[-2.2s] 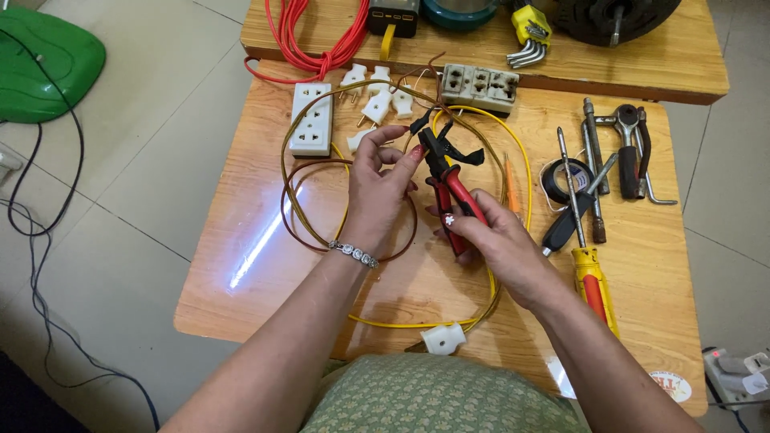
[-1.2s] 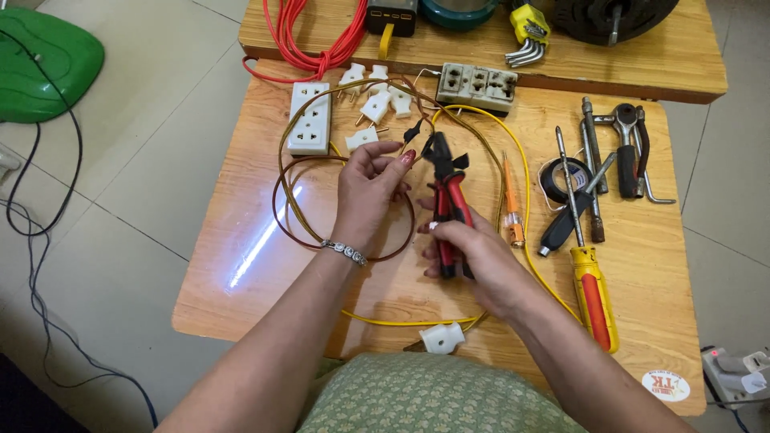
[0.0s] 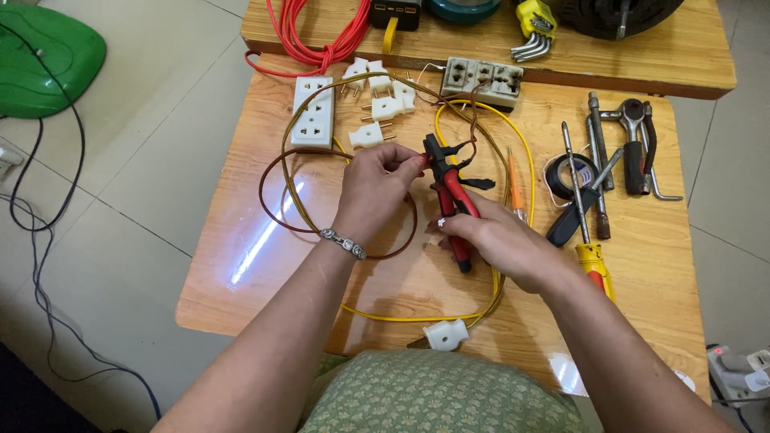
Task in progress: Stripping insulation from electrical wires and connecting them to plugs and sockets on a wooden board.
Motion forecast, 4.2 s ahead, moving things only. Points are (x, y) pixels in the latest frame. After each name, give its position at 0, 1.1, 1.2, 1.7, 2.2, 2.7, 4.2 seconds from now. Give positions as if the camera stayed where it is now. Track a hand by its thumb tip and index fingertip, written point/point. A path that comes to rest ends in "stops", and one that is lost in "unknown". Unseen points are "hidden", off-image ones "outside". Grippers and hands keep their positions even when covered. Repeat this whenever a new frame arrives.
red and black pliers: (448, 190) (442, 200) (443, 200) (444, 219) (441, 217) (463, 190) (460, 181)
black electrical tape scrap: (476, 183) hidden hidden hidden (433, 154) (434, 153) (481, 157)
short brown wire piece: (473, 123) (465, 121) (465, 121) (457, 128) (413, 117) (349, 135) (374, 144)
left hand: (419, 163)/(423, 164) (395, 146)/(411, 148) (402, 144)/(413, 144) (465, 172)/(436, 167) (420, 120)/(413, 118) (412, 126)/(406, 133) (435, 137)/(429, 144)
right hand: (444, 229)/(443, 227) (440, 244)/(429, 232) (443, 244)/(432, 234) (441, 262)/(433, 245) (448, 261)/(430, 242) (465, 228)/(446, 192) (456, 215)/(444, 188)

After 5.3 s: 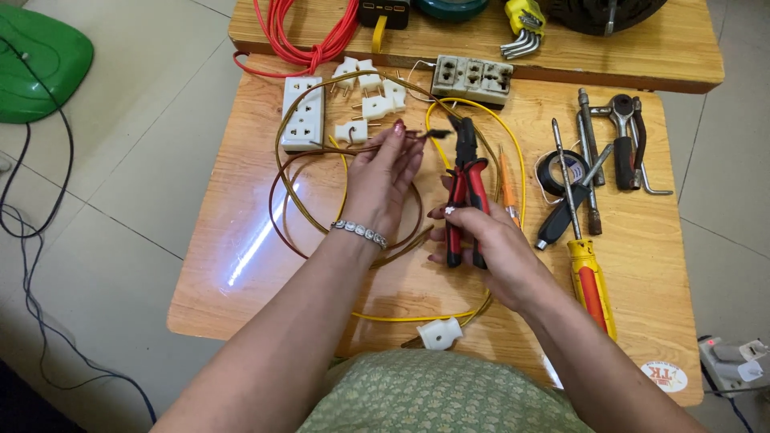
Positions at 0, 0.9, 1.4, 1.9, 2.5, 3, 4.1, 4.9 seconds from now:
red and black pliers: (468, 180) (444, 186) (450, 180) (452, 187) (496, 180) (486, 176) stops
black electrical tape scrap: (438, 132) (443, 123) (460, 143) (451, 157) (440, 174) (440, 174) (435, 153) (449, 153)
short brown wire piece: (359, 148) (355, 154) (361, 155) (363, 156) (367, 139) hidden (437, 130) (437, 130)
left hand: (402, 127)/(398, 132) (405, 132)/(402, 136) (421, 139)/(416, 146) (415, 137)/(412, 143) (401, 155)/(354, 138) (454, 196)/(420, 149) (432, 167)/(427, 158) (442, 166)/(447, 152)
right hand: (445, 210)/(441, 201) (434, 216)/(425, 207) (441, 211)/(434, 204) (443, 212)/(434, 209) (477, 201)/(522, 170) (473, 209)/(511, 168) (461, 208)/(491, 169) (470, 197)/(476, 199)

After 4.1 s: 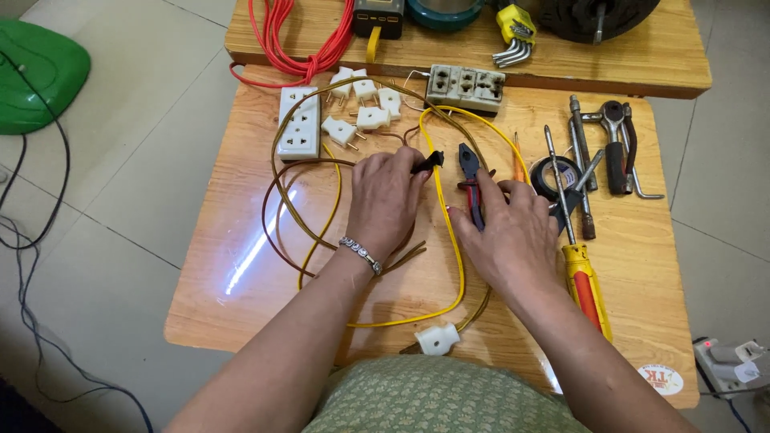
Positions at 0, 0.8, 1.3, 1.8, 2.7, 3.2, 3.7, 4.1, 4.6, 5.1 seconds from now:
black electrical tape scrap: (428, 161) (442, 161) (392, 144) (401, 158) (365, 140) (353, 129) (291, 157) (286, 160) (279, 165) (279, 165)
long brown cord with white plug: (355, 79) (355, 79) (355, 79) (355, 79) (371, 43) (395, 32) (378, 54) stops
left hand: (426, 175)/(421, 167) (435, 174)/(440, 159) (390, 157)/(389, 144) (392, 176)/(392, 151) (366, 158)/(360, 134) (351, 144)/(349, 122) (290, 177)/(281, 150) (305, 167)/(303, 149) (416, 200)/(427, 190) (426, 212)/(424, 200)
right hand: (455, 214)/(484, 175) (464, 204)/(470, 205) (465, 205)/(472, 201) (465, 209)/(466, 204) (467, 208)/(470, 202) (473, 210)/(477, 190) (484, 203)/(483, 192) (499, 186)/(500, 188) (478, 192)/(474, 182) (509, 188)/(510, 176)

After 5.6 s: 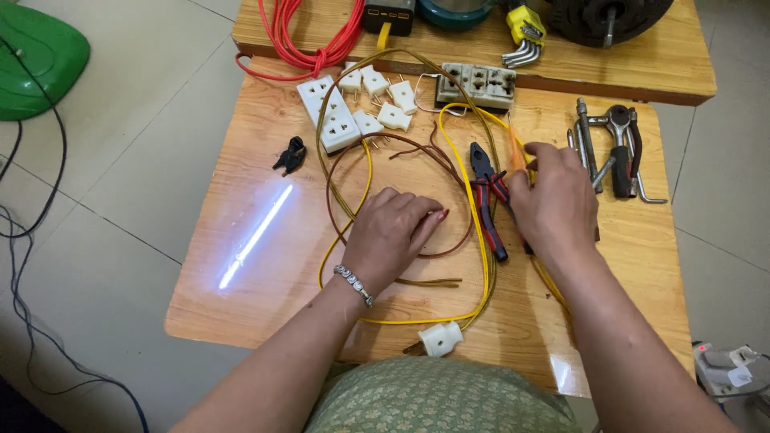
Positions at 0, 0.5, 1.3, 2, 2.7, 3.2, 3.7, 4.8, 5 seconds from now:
long brown cord with white plug: (390, 51) (390, 51) (390, 51) (390, 51) (390, 51) (390, 51) (368, 76) (391, 9) (394, 11)
yellow wire: (476, 223) (476, 223) (387, 185) (430, 187) (408, 143) (372, 136) (375, 142) (375, 81) (377, 80)
orange tester screwdriver: (516, 154) (504, 154) (504, 154) (486, 156) (478, 142) (452, 163) (393, 209) stops
left hand: (438, 216)/(437, 210) (415, 204)/(413, 199) (316, 143)/(334, 138) (344, 132)/(375, 154) (393, 168)/(406, 146) (359, 152)/(369, 142) (377, 165)/(374, 144) (332, 105)/(323, 125) (331, 89)/(320, 110)
right hand: (518, 177)/(530, 152) (478, 205)/(492, 192) (441, 217)/(462, 176) (498, 179)/(510, 180) (464, 150)/(488, 138) (452, 178)/(459, 168) (486, 166)/(493, 164) (525, 121)/(533, 79) (536, 119)/(541, 78)

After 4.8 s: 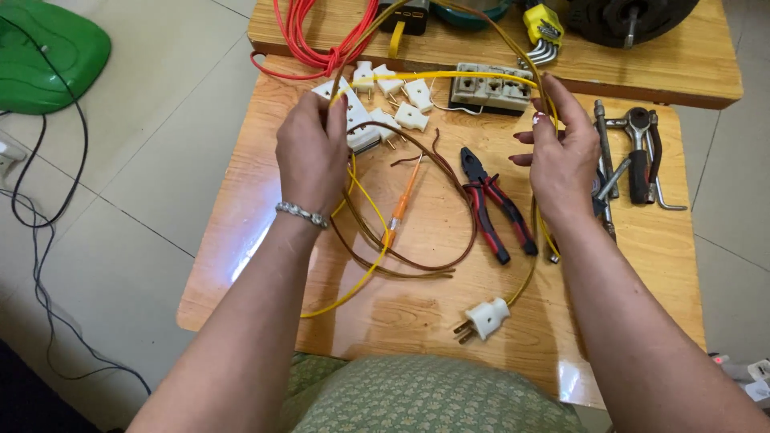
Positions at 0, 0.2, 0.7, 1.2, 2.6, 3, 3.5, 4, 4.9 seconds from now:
black electrical tape scrap: (299, 156) (299, 156) (299, 156) (299, 156) (299, 156) (299, 156) (299, 156) (299, 156) (268, 96)
long brown cord with white plug: (403, 4) (406, 6) (428, 26) (424, 25) (423, 31) outside (435, 15) stops
yellow wire: (385, 78) (387, 77) (386, 97) (393, 58) (396, 60) (397, 34) (407, 54) stops
left hand: (342, 102)/(332, 123) (341, 86)/(330, 107) (329, 139)/(331, 125) (360, 108)/(342, 73) (363, 183)/(352, 131) (356, 130)/(365, 94) (405, 176)/(391, 136) (401, 195)/(398, 165) (273, 109)/(266, 98)
right hand: (540, 120)/(550, 76) (551, 118)/(558, 76) (582, 100)/(598, 59) (540, 125)/(558, 73) (517, 199)/(525, 162) (514, 199)/(521, 173) (504, 197)/(514, 180) stops

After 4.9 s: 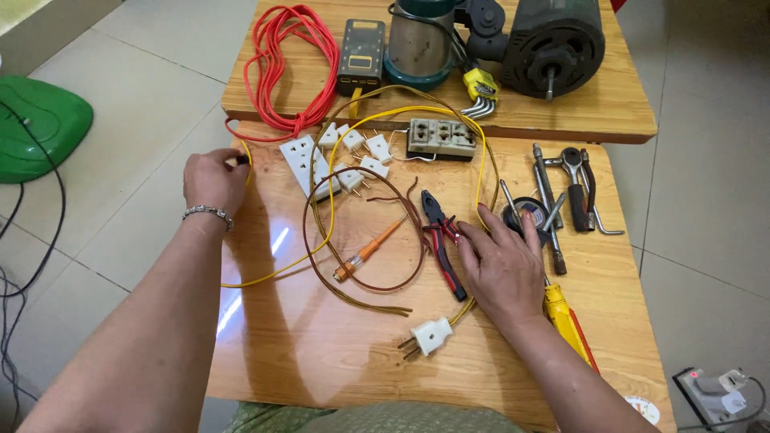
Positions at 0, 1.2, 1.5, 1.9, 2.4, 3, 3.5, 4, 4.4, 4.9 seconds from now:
black electrical tape scrap: (241, 158) (334, 237) (304, 221) (302, 235) (353, 254) hidden hidden hidden hidden hidden
white two-pin plug: (374, 168) (374, 168) (374, 168) (374, 168) (374, 168) (374, 168) (376, 171) (410, 178) (441, 224) (399, 259)
left hand: (246, 169)/(239, 159) (343, 249)/(342, 232) (315, 227)/(308, 210) (311, 241)/(305, 223) (359, 262)/(362, 252) (375, 275)/(374, 252) (375, 276)/(376, 254) (376, 274)/(378, 251) (372, 270)/(372, 250) (385, 261)/(392, 241)
right hand: (460, 238)/(463, 226) (463, 237)/(464, 224) (462, 237)/(463, 223) (461, 237)/(463, 223) (460, 233)/(464, 219) (410, 180)/(399, 172) (391, 183)/(394, 173) (419, 195)/(429, 175) (458, 239)/(460, 216) (420, 271)/(412, 242)

